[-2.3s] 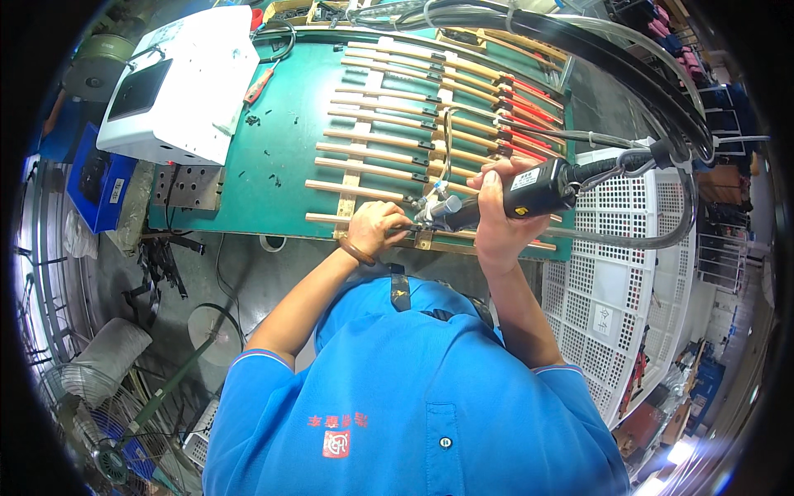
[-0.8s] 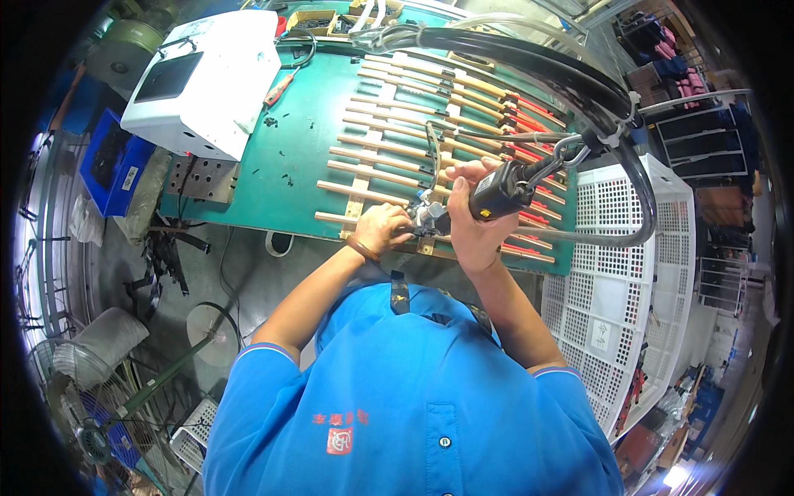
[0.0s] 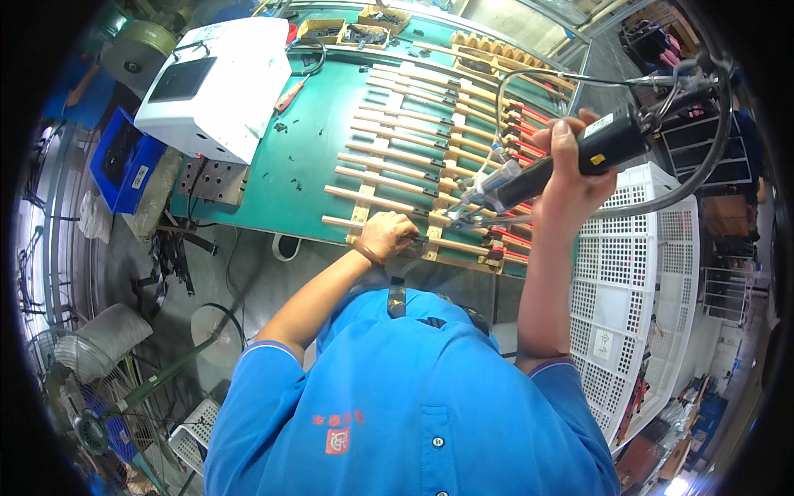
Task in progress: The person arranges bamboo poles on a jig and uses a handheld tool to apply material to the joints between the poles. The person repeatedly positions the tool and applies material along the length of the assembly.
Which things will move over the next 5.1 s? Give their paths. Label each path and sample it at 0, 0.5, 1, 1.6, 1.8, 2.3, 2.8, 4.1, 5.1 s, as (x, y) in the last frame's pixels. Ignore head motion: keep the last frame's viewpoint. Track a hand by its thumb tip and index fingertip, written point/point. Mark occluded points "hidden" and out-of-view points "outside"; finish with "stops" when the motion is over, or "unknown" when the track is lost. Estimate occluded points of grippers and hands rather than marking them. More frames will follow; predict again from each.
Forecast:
black electric screwdriver with feed hose: (556, 166) (570, 145) (553, 91) (498, 189) (504, 194) (495, 205) (495, 206) (486, 205) (491, 208)
left hand: (410, 242)/(412, 234) (411, 242)/(411, 233) (382, 180)/(382, 172) (407, 245)/(413, 234) (409, 245)/(412, 235) (412, 243)/(411, 234) (414, 243)/(411, 235) (414, 238)/(415, 225) (408, 241)/(411, 231)
right hand: (555, 126)/(578, 116) (566, 113)/(588, 101) (551, 70)/(572, 60) (496, 167)/(516, 137) (497, 171)/(520, 149) (484, 181)/(509, 162) (484, 183)/(508, 164) (477, 179)/(500, 167) (476, 187)/(502, 175)

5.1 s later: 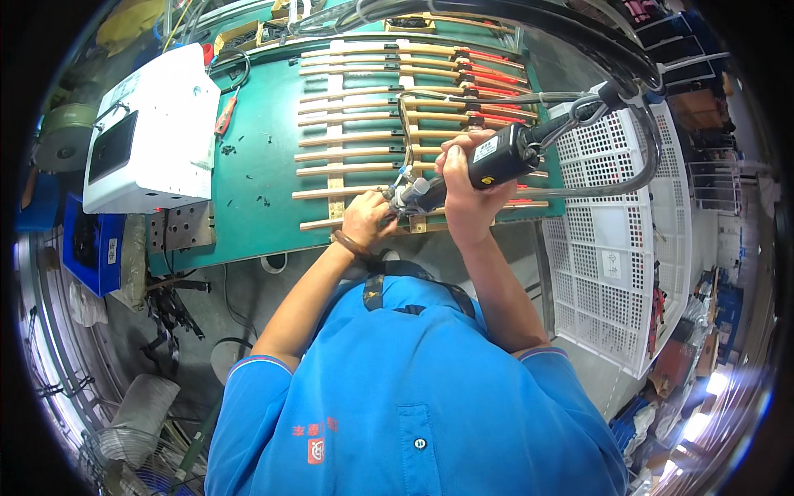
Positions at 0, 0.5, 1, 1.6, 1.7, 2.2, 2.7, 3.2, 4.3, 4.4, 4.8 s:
black electric screwdriver with feed hose: (471, 171) (475, 173) (473, 173) (464, 178) (465, 178) (464, 185) (460, 184) (448, 186) (464, 141) stops
left hand: (392, 221)/(392, 210) (393, 220)/(393, 210) (395, 219)/(390, 213) (392, 220)/(388, 210) (391, 220)/(389, 207) (396, 218)/(389, 214) (395, 219)/(389, 213) (392, 220)/(386, 212) (393, 195)/(389, 188) stops
right hand: (449, 154)/(473, 133) (447, 155)/(471, 137) (449, 155)/(472, 137) (429, 160)/(452, 144) (434, 160)/(457, 145) (441, 164)/(460, 150) (436, 162)/(458, 145) (420, 173)/(437, 155) (452, 117)/(472, 99) stops

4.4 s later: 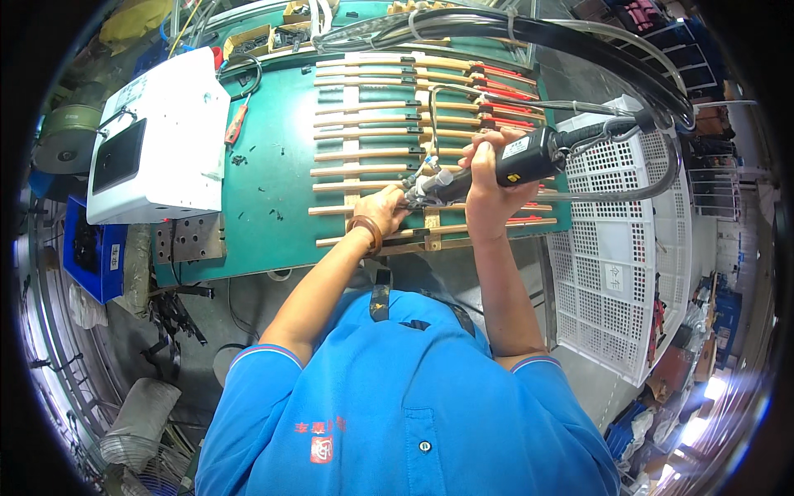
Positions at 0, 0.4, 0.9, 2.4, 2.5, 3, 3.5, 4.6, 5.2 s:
black electric screwdriver with feed hose: (493, 171) (492, 171) (479, 179) (500, 141) (499, 144) (499, 143) (500, 144) (478, 148) (470, 137)
left hand: (407, 212)/(403, 203) (408, 212)/(403, 204) (391, 212)/(389, 206) (413, 194)/(408, 185) (414, 193)/(407, 185) (416, 191)/(407, 185) (415, 190)/(408, 184) (393, 193)/(392, 185) (395, 191)/(392, 184)
right hand: (477, 147)/(502, 131) (481, 148)/(500, 132) (467, 161)/(473, 145) (488, 120)/(504, 107) (486, 123)/(503, 111) (487, 122)/(499, 112) (477, 125)/(502, 110) (456, 133)/(468, 115) (439, 123)/(453, 115)

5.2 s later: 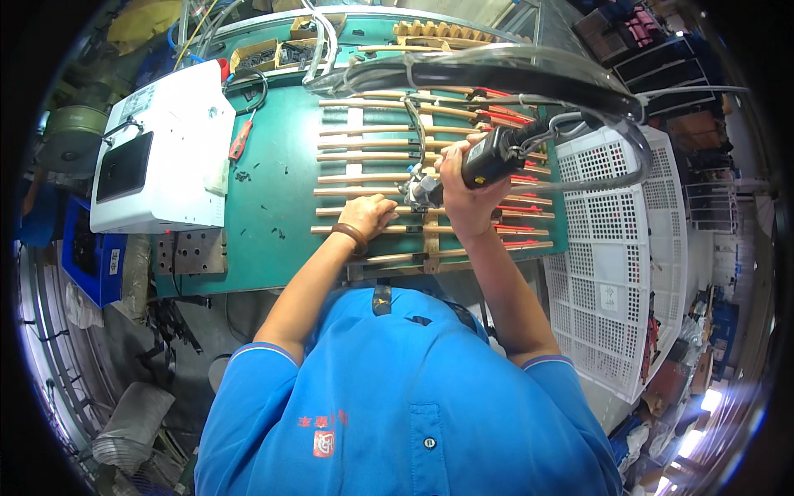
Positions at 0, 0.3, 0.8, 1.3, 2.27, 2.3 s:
black electric screwdriver with feed hose: (471, 170) (472, 172) (468, 171) (517, 126) (516, 141) (517, 142)
left hand: (396, 214)/(393, 207) (396, 214)/(393, 206) (394, 215)/(392, 207) (398, 205)/(398, 192) (404, 203)/(406, 186) (399, 201)/(401, 184)
right hand: (442, 155)/(456, 148) (451, 152)/(464, 131) (442, 155)/(459, 142) (504, 102)/(527, 76) (512, 114)/(529, 90) (514, 115)/(530, 92)

